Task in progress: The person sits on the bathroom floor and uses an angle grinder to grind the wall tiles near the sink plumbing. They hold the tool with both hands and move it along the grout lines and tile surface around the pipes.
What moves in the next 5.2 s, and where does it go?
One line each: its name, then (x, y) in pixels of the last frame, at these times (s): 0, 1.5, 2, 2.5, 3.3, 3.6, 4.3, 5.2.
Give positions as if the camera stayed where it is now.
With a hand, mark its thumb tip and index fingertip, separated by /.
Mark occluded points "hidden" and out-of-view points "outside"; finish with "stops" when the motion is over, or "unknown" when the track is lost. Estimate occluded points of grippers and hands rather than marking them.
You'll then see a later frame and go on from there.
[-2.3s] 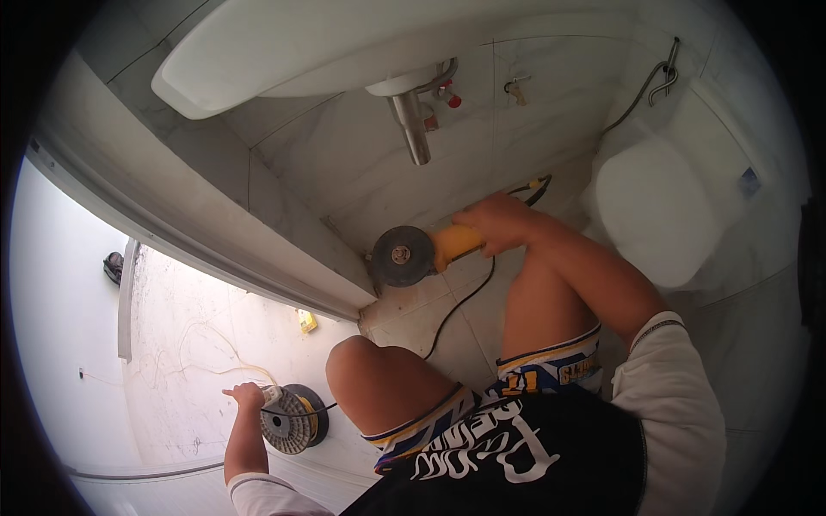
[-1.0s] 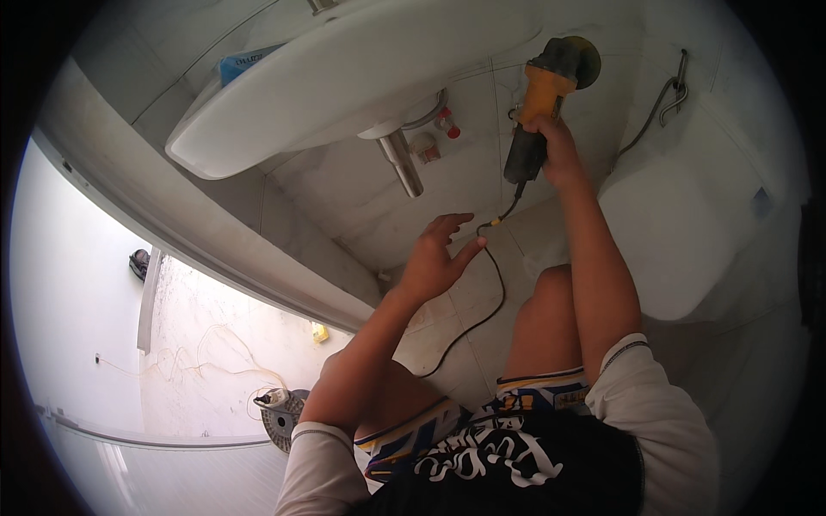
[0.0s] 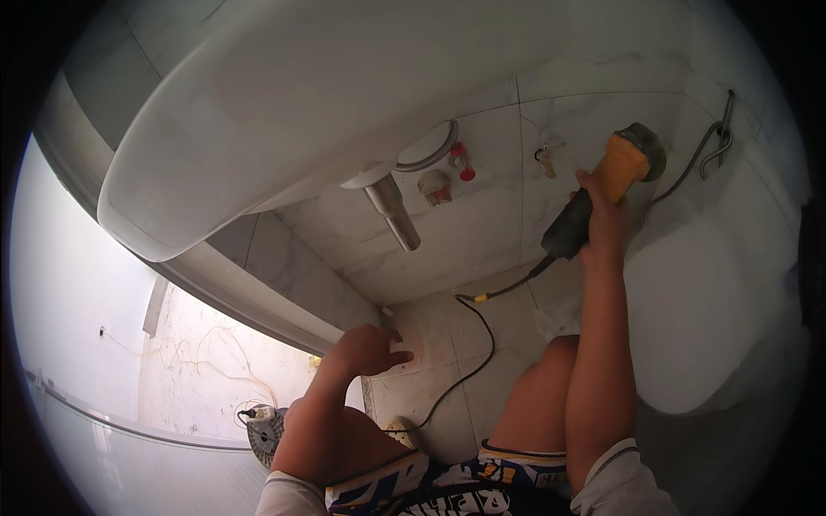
yellow and black angle grinder: (612, 181) (339, 313) (367, 306) (361, 305) (354, 311) (363, 307) (360, 304) (353, 310)
left hand: (409, 357)/(393, 344) (383, 341)/(357, 313) (405, 337)/(375, 313) (400, 336)/(372, 314) (393, 339)/(366, 318) (400, 340)/(372, 319) (398, 336)/(372, 315) (391, 339)/(368, 321)
right hand: (582, 172)/(590, 176) (468, 225)/(480, 222) (483, 239)/(489, 230) (451, 224)/(450, 197) (462, 218)/(475, 208) (435, 216)/(440, 195) (470, 175)/(511, 148) (490, 164)/(503, 157)

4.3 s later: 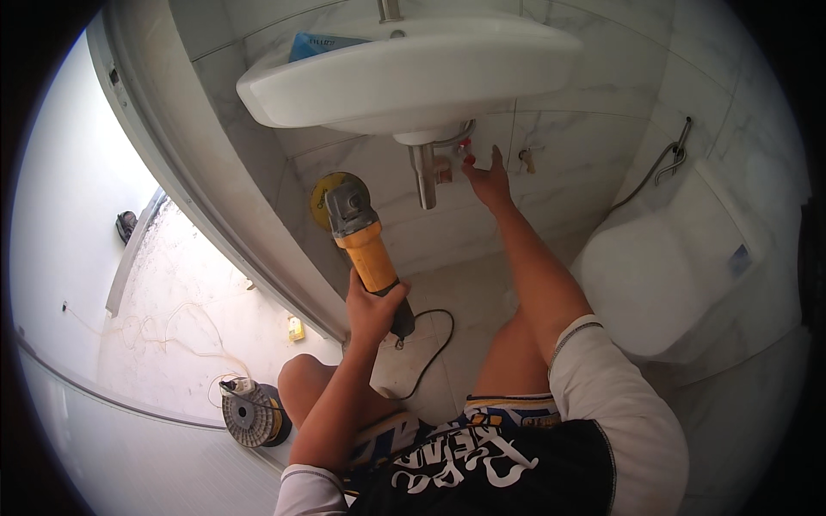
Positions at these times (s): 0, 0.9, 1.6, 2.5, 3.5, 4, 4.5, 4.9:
yellow and black angle grinder: (369, 257) (363, 261) (368, 275) (355, 274) (357, 269) (360, 268) (402, 263) (428, 259)
left hand: (404, 284)/(377, 269) (399, 286)/(374, 273) (407, 297)/(380, 283) (397, 294)/(372, 284) (395, 293)/(368, 280) (395, 289)/(368, 275) (428, 283)/(400, 282) (457, 286)/(430, 285)
right hand: (462, 164)/(495, 148) (481, 157)/(490, 153) (463, 193)/(473, 197) (457, 194)/(459, 192) (426, 190)/(434, 174) (417, 201)/(418, 192) (447, 231)/(451, 227) (423, 265)/(426, 271)

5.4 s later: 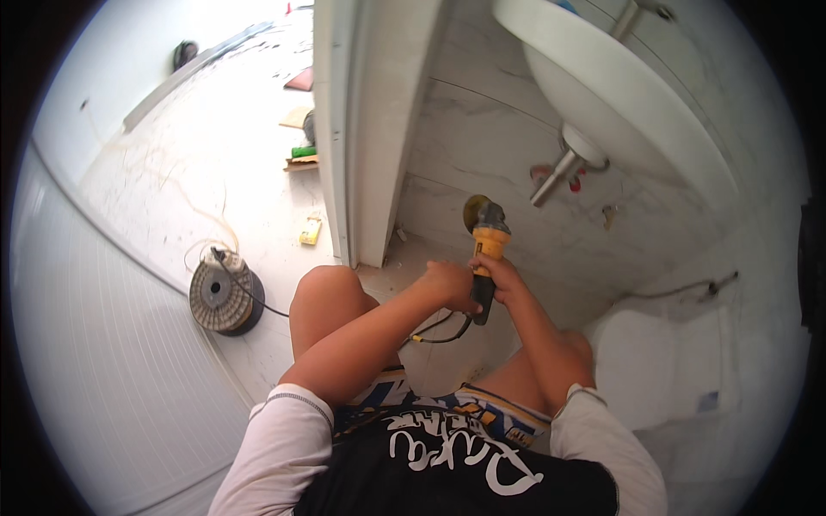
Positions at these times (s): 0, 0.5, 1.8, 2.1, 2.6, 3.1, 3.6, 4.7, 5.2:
yellow and black angle grinder: (488, 253) (464, 247) (456, 244) (453, 236) (458, 236) (442, 261) (452, 249) hidden (444, 243)
left hand: (475, 313)/(459, 284) outside (624, 253)/(623, 243) (607, 204)/(614, 200) (616, 214)/(614, 200) (541, 289)/(533, 283) (463, 305)/(452, 301) (589, 219)/(588, 210) (626, 323)/(621, 328)
right hand: (473, 260)/(472, 259) (448, 248)/(453, 252) (442, 250)/(445, 254) (443, 241)/(445, 242) (446, 239)/(450, 243) (430, 255)/(436, 252) (434, 253)/(438, 261) (445, 231)/(445, 227) (429, 266)/(431, 261)

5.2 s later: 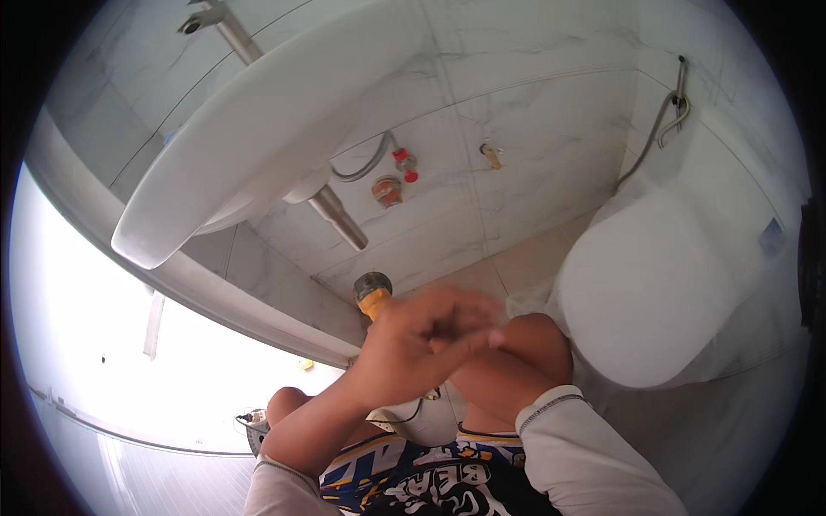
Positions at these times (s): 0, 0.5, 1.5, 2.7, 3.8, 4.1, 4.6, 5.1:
yellow and black angle grinder: (378, 307) (376, 325) (378, 319) (428, 296) (442, 267) (434, 270) (436, 263) (441, 257)
left hand: (495, 315)/(496, 323) (345, 316)/(350, 325) (384, 313)/(388, 312) (430, 305)/(412, 299) (400, 343)/(398, 308) (404, 340)/(412, 314) (407, 335)/(414, 310) (409, 328)/(420, 303)
right hand: (375, 338)/(384, 327) (365, 346)/(384, 337) (361, 328)/(372, 323) (419, 295)/(424, 303) (426, 268)/(431, 272) (421, 265)/(427, 270) (419, 263)/(425, 268) (422, 256)/(429, 260)

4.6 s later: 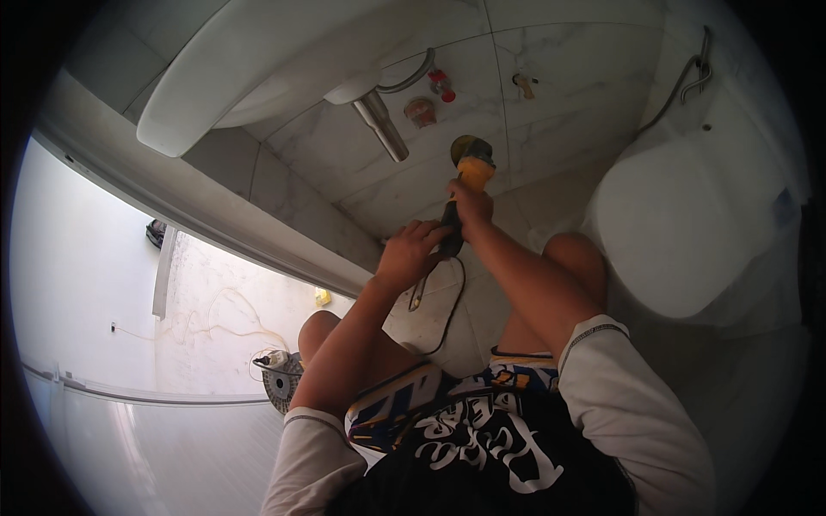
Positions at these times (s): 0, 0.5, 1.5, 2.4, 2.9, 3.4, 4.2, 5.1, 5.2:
yellow and black angle grinder: (470, 184) (474, 179) (475, 172) (448, 168) stops
left hand: (440, 256)/(449, 230) (442, 249)/(455, 223) (469, 219)/(455, 181) (454, 200)/(436, 178) stops
right hand: (451, 184)/(456, 192) (455, 177)/(461, 183) (457, 172)/(468, 172) (430, 171)/(449, 165) stops

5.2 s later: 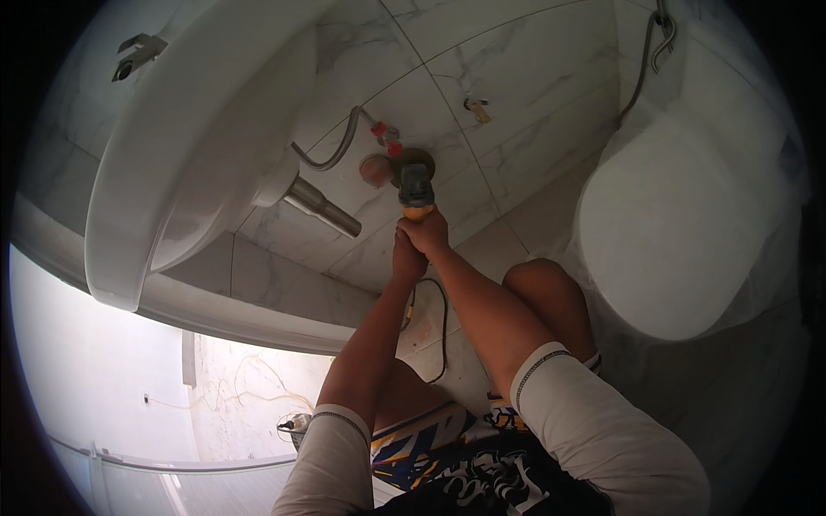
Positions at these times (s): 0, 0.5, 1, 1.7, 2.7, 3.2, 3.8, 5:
yellow and black angle grinder: (417, 212) (417, 213) (415, 213) (413, 215) (417, 259) (399, 235) (387, 250) (389, 250)
left hand: (434, 245)/(408, 225) (430, 245)/(408, 225) (428, 243)/(405, 227) (424, 248)/(402, 229) (439, 282)/(420, 275) (415, 263)/(396, 254) outside/(402, 509) (399, 344)/(396, 339)
right hand: (398, 222)/(419, 208) (399, 222)/(416, 209) (396, 223)/(413, 210) (396, 224)/(409, 215) (401, 276)/(415, 256) (383, 253)/(394, 241) (374, 266)/(384, 248) (379, 267)/(393, 245)

